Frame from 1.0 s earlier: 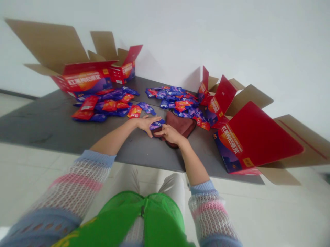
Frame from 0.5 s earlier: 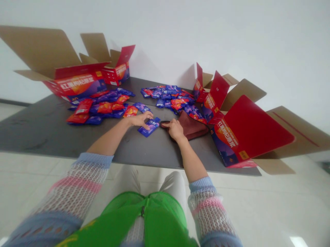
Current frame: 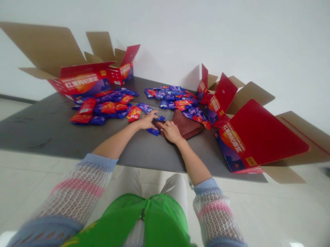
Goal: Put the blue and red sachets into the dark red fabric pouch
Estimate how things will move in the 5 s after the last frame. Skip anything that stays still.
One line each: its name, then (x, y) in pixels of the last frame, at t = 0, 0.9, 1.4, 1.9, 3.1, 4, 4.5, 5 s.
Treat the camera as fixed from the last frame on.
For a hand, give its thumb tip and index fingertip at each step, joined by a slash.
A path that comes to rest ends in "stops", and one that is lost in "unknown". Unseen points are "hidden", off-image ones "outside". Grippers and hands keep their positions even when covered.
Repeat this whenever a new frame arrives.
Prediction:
dark reddish-brown cloth: (184, 126) (180, 126) (182, 127) (175, 127) (178, 129) (187, 131) (181, 129) (177, 129)
blue sachet: (155, 127) (150, 130) (147, 130) (148, 127) (155, 130) (154, 134) (154, 132) (153, 131)
left hand: (156, 129)/(159, 112) (155, 125)/(157, 121) (153, 123)/(158, 121) (155, 123)/(158, 119) (159, 123)/(158, 119) (156, 125)/(158, 122) unknown
right hand: (161, 129)/(158, 123) (156, 132)/(154, 127) (153, 130)/(151, 126) (150, 134)/(145, 132) (158, 140)/(152, 143) (165, 125)/(160, 126) (157, 131)/(151, 129) (155, 141)/(149, 143)

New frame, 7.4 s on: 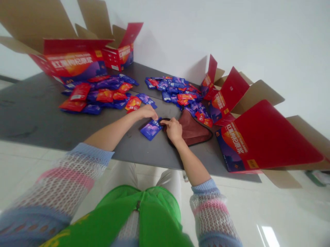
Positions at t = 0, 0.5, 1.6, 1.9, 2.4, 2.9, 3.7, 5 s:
dark reddish-brown cloth: (191, 128) (189, 128) (176, 125) (176, 125) (186, 124) (184, 125) (192, 123) (183, 124)
blue sachet: (153, 128) (150, 128) (149, 124) (149, 124) (151, 126) (148, 126) (150, 125) (156, 114)
left hand: (157, 120)/(158, 118) (156, 118)/(157, 116) (158, 118)/(159, 114) (158, 118)/(159, 115) (157, 117)/(158, 117) (156, 116)/(160, 117) (158, 120)/(160, 116) (160, 109)/(156, 103)
right hand: (168, 123)/(161, 122) (165, 123)/(158, 121) (151, 134)/(143, 135) (151, 135)/(143, 135) (163, 130)/(156, 126) (155, 128)/(149, 123) (172, 124)/(164, 123) (161, 120)/(159, 111)

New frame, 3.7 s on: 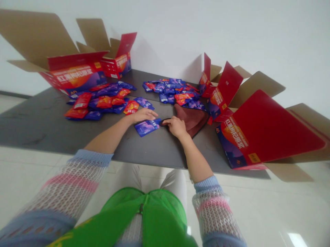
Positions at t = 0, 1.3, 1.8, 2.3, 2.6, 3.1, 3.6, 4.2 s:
dark reddish-brown cloth: (189, 121) (180, 122) (177, 121) (178, 119) (178, 121) (190, 123) (183, 122) (190, 120)
blue sachet: (148, 126) (153, 116) (154, 113) (155, 111) (154, 109) (166, 122) (159, 116) (156, 109)
left hand: (155, 121)/(158, 117) (157, 110)/(153, 104) unknown
right hand: (169, 124)/(162, 123) (157, 121)/(156, 112) (154, 123)/(153, 112) (155, 121)/(156, 109) (154, 125)/(150, 121) (172, 112)/(170, 109) (160, 120)/(157, 118) (174, 119)/(168, 119)

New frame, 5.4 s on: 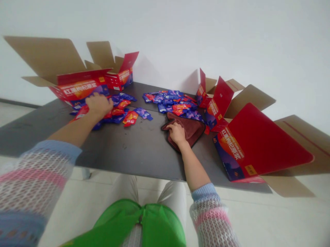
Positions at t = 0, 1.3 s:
dark reddish-brown cloth: (187, 130) (180, 130)
left hand: (112, 99)/(101, 99) (154, 104)/(155, 95)
right hand: (170, 129)/(165, 128) (182, 119)/(179, 116)

